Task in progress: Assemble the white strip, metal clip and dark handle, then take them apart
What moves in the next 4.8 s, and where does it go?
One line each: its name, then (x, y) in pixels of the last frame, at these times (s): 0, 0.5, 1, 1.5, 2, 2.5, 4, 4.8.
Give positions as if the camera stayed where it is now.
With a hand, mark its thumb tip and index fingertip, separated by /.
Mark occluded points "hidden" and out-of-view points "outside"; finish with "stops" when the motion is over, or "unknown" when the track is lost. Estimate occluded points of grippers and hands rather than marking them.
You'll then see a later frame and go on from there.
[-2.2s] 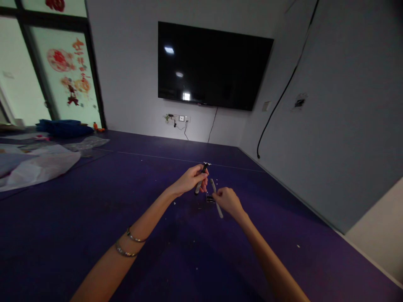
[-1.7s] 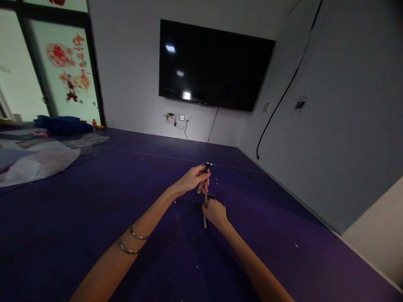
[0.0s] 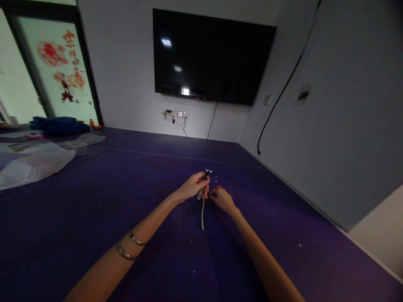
metal clip razor head: hidden (213, 191) (213, 187) (213, 176) (209, 175) (208, 176) (208, 175) (199, 164)
left hand: (210, 181)/(210, 182) (211, 182)/(210, 182) (209, 182)/(208, 182) (210, 187)/(202, 184) (215, 192)/(206, 188) (215, 192)/(206, 189) (213, 188)/(206, 188) (203, 171)/(206, 172)
right hand: (211, 196)/(209, 195) (214, 192)/(210, 191) (218, 189)/(213, 185) (217, 178)/(215, 174) (215, 178)/(211, 173) (214, 178)/(210, 174) (214, 177)/(212, 169) (199, 190)/(201, 196)

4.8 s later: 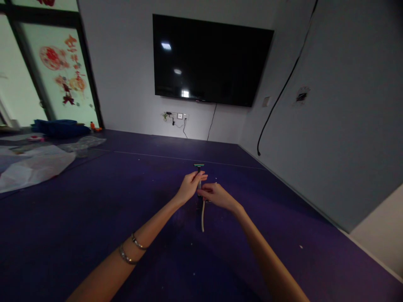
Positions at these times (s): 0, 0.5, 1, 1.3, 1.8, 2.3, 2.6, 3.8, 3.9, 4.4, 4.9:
dark razor handle: (200, 182) (200, 192) (194, 205) stops
metal clip razor head: (199, 165) (203, 179) (198, 193) (198, 194) (197, 194) (197, 194) (197, 194) hidden hidden hidden hidden
thin dark plastic cover: (181, 190) (181, 190) (181, 190) (181, 190) (181, 190) (181, 189) (181, 189) (207, 189) (207, 189) (209, 191) (210, 195)
right hand: (199, 192)/(201, 198) (199, 194)/(202, 204) (197, 206)/(199, 210) (195, 208)/(198, 212) (201, 199)/(205, 205) (219, 191)/(222, 198) (219, 190)/(221, 197) (211, 188)/(209, 189) (211, 189)/(208, 190) (212, 191)/(211, 192) (215, 194)/(212, 196)

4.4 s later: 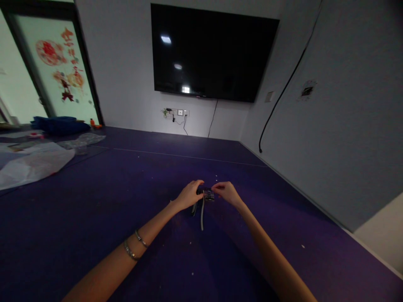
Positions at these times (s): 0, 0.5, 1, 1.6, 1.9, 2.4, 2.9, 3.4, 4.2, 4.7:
dark razor handle: (195, 206) (195, 206) (195, 206) (195, 206) (195, 206) (195, 206) (195, 206) (195, 205) (196, 201) (198, 193)
metal clip razor head: hidden hidden hidden hidden hidden hidden hidden hidden (197, 191) (199, 179)
left hand: (203, 194)/(205, 184) (209, 202)/(209, 188) (210, 202)/(210, 194) (210, 202)/(210, 195) (210, 202)/(210, 194) (211, 202)/(213, 191) (209, 183)/(209, 177) (198, 198)/(193, 200) (197, 207)/(194, 208) (200, 197)/(196, 200)
right hand: (213, 189)/(211, 190) (215, 192)/(212, 193) (214, 193)/(210, 194) (214, 195)/(210, 196) (214, 195)/(210, 196) (223, 192)/(220, 190) (225, 193)/(224, 190) (224, 193)/(224, 189) (225, 194)/(224, 189) (220, 188)/(218, 184)

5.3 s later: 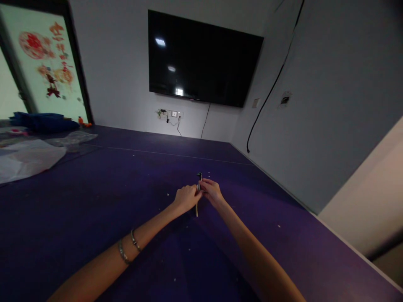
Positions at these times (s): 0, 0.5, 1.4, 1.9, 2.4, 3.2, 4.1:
dark razor handle: (198, 185) (232, 197) (244, 205) (247, 207) stops
white curved strip: (196, 207) (196, 207) (198, 200) (198, 200) (200, 194) (227, 194) (253, 207)
metal clip razor head: (200, 175) (229, 185) (235, 193) stops
left hand: (201, 192)/(196, 193) (196, 197)/(191, 200) (199, 201)/(193, 204) (198, 203)/(194, 206) (199, 198)/(195, 201) (218, 197)/(212, 199) (194, 190)/(192, 196)
right hand: (199, 182)/(201, 180) (229, 192)/(229, 191) (240, 199)/(239, 200) (241, 198)/(239, 201) (225, 194)/(224, 193) (223, 190)/(222, 187) (249, 203)/(248, 204)

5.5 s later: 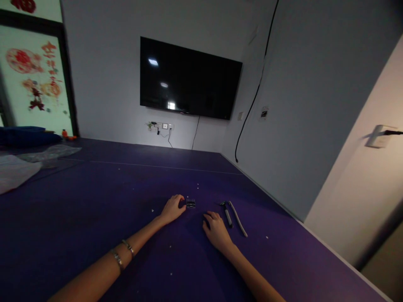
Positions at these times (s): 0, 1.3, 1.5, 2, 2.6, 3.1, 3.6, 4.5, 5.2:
small razor cartridge tray: (191, 203) (200, 212) (200, 213) (203, 210) (247, 212) (245, 214) stops
left hand: (185, 206)/(185, 202) (199, 219)/(199, 204) (199, 219)/(198, 205) (199, 215)/(197, 201) (192, 213)/(190, 208) (192, 213)/(191, 210) (185, 207)/(186, 204) (160, 209)/(162, 203) (160, 209)/(162, 202)
right hand: (206, 221)/(203, 215) (205, 210)/(206, 207) (205, 211)/(206, 207) (208, 208)/(208, 204) (249, 210)/(250, 211) (250, 213)/(249, 214) (230, 200)/(227, 199) (201, 215)/(202, 208) (201, 215)/(202, 209)

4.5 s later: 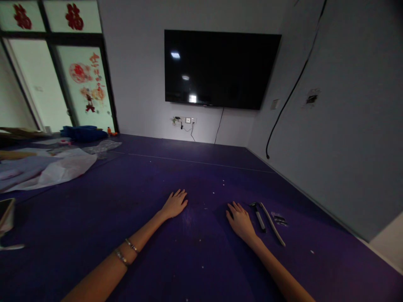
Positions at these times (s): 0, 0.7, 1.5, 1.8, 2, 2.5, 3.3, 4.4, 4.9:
dark razor handle: (259, 218) (259, 218) (259, 218) (259, 217) (259, 217) (258, 215) (227, 202) (200, 201) (201, 201)
metal clip razor head: (255, 205) (255, 205) (255, 205) (255, 205) (256, 205) (252, 202) (222, 191) (201, 191) (201, 192)
left hand: (187, 201)/(188, 195) (187, 201)/(188, 195) (186, 200)/(187, 194) (186, 200)/(187, 194) (187, 200)/(187, 194) (185, 196)/(187, 192) (232, 196)/(225, 207) (204, 197)/(201, 197) (203, 197)/(196, 203)
right hand: (227, 212)/(228, 204) (228, 212)/(228, 205) (259, 209)/(256, 207) (260, 219)/(261, 222) (261, 223)/(261, 224) (261, 220)/(258, 222) (231, 211)/(226, 209) (271, 220)/(268, 221) (273, 221)/(276, 228)

